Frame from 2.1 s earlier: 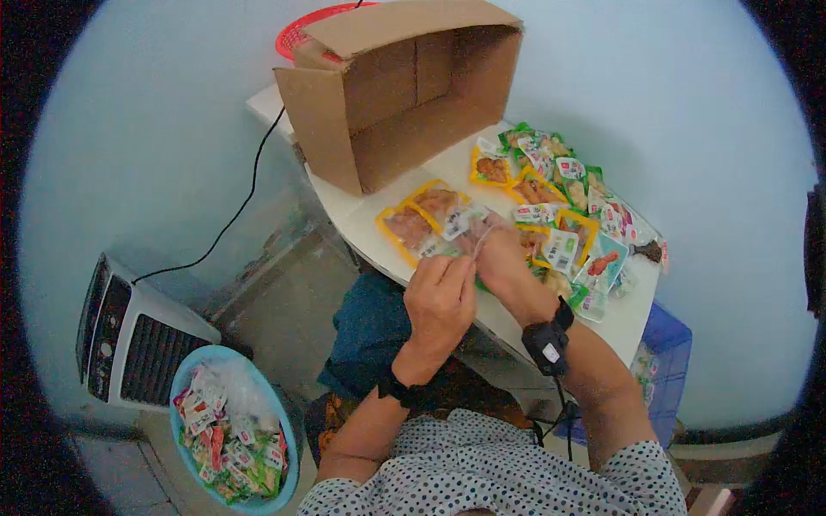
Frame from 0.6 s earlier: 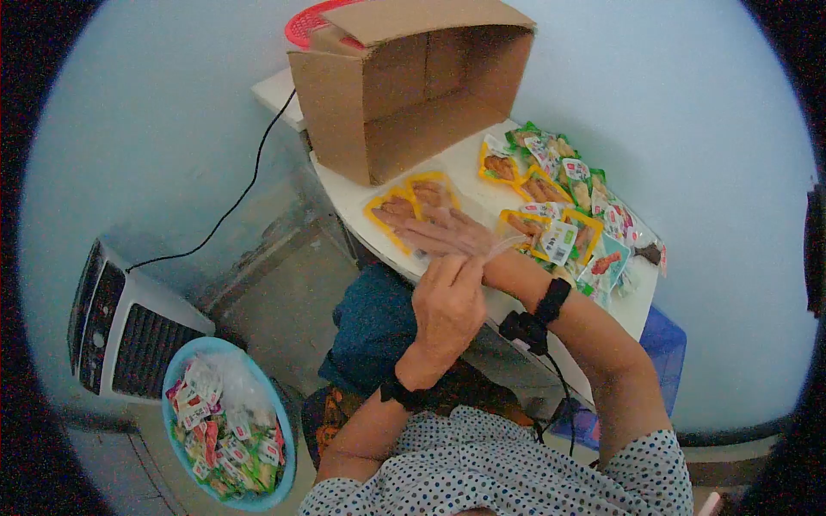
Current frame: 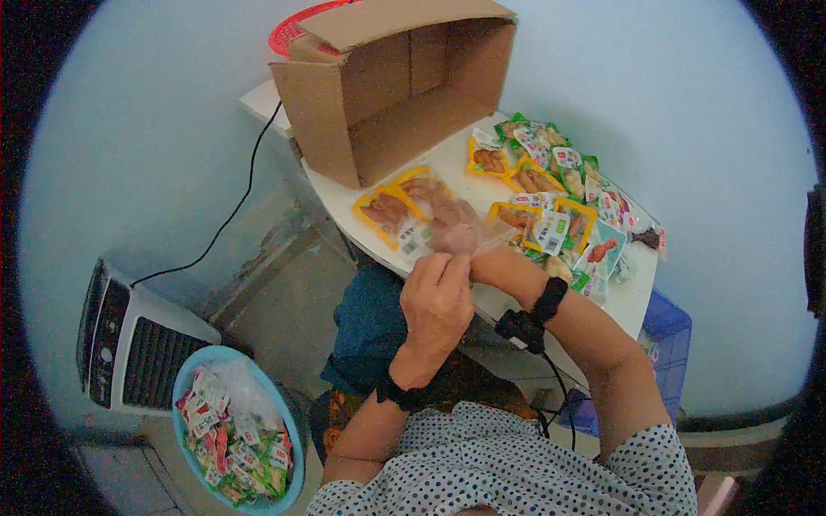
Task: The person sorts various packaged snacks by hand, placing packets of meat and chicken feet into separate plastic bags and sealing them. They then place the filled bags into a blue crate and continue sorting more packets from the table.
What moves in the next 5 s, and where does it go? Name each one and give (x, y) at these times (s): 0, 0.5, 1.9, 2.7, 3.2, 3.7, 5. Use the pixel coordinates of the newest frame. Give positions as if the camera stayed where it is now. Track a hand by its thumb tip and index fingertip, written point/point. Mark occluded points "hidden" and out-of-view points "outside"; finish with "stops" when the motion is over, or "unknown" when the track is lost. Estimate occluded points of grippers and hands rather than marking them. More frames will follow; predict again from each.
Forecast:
yellow-edged meat packet: (529, 227) (529, 227) (526, 279) (407, 213) (395, 213) stops
yellow-edged meat packet: (576, 226) (576, 226) (576, 226) (576, 226) (576, 226) (570, 227) (534, 298)
left hand: (461, 269)/(463, 258) (458, 267)/(457, 257) (461, 266)/(461, 260) (463, 264)/(458, 257) (457, 263)/(455, 258) (460, 266)/(459, 260) (518, 289)/(515, 297)
right hand: (434, 239)/(431, 221) (492, 271)/(481, 255) (565, 267)/(550, 258) (435, 230)/(424, 212) (433, 251)/(430, 245) (576, 205)/(585, 200) (550, 246)/(545, 227)

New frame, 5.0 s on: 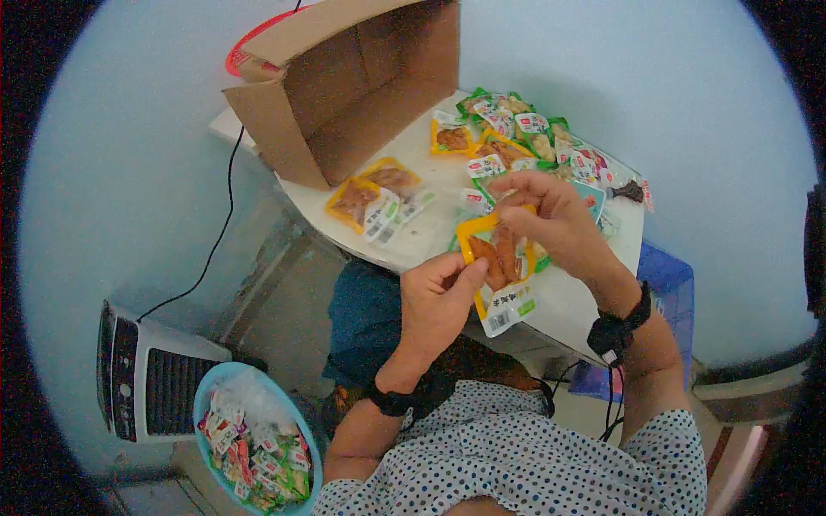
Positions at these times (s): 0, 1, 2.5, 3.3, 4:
yellow-edged meat packet: (498, 270) (557, 258) (427, 210) (396, 189) (396, 184)
left hand: (482, 263)/(482, 272) (513, 270)/(503, 271) (429, 239)/(426, 236) (431, 249)/(427, 241) (437, 254)/(431, 244)
right hand: (505, 215)/(499, 196) (579, 261)/(568, 251) (449, 232)/(441, 229) (414, 206)/(415, 216) (411, 208)/(412, 226)

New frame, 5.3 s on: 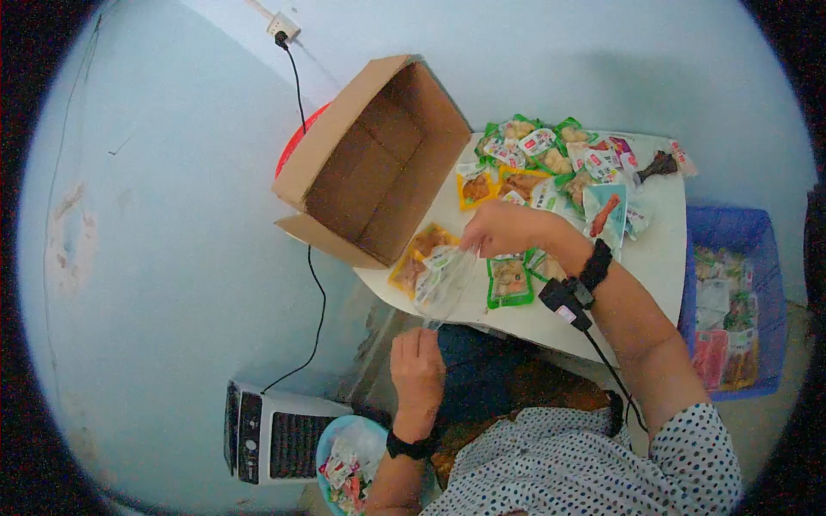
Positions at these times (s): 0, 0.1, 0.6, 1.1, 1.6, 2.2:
clear plastic zip bag: (436, 273) (434, 274) (364, 370) (395, 445) (394, 446) (406, 441)
yellow-edged meat packet: (414, 277) (411, 277) (371, 365) (409, 462) hidden hidden
yellow-edged meat packet: (438, 249) (436, 248) (405, 341) (435, 426) hidden hidden
left hand: (432, 341)/(432, 336) (427, 338)/(427, 335) (329, 402)/(322, 399) (353, 465)/(343, 450) (376, 455)/(358, 442) (388, 438)/(379, 435)
right hand: (481, 252)/(467, 249) (476, 254)/(465, 250) (385, 310)/(388, 304) (397, 384)/(406, 389) (397, 409)/(406, 411) (396, 424)/(399, 413)

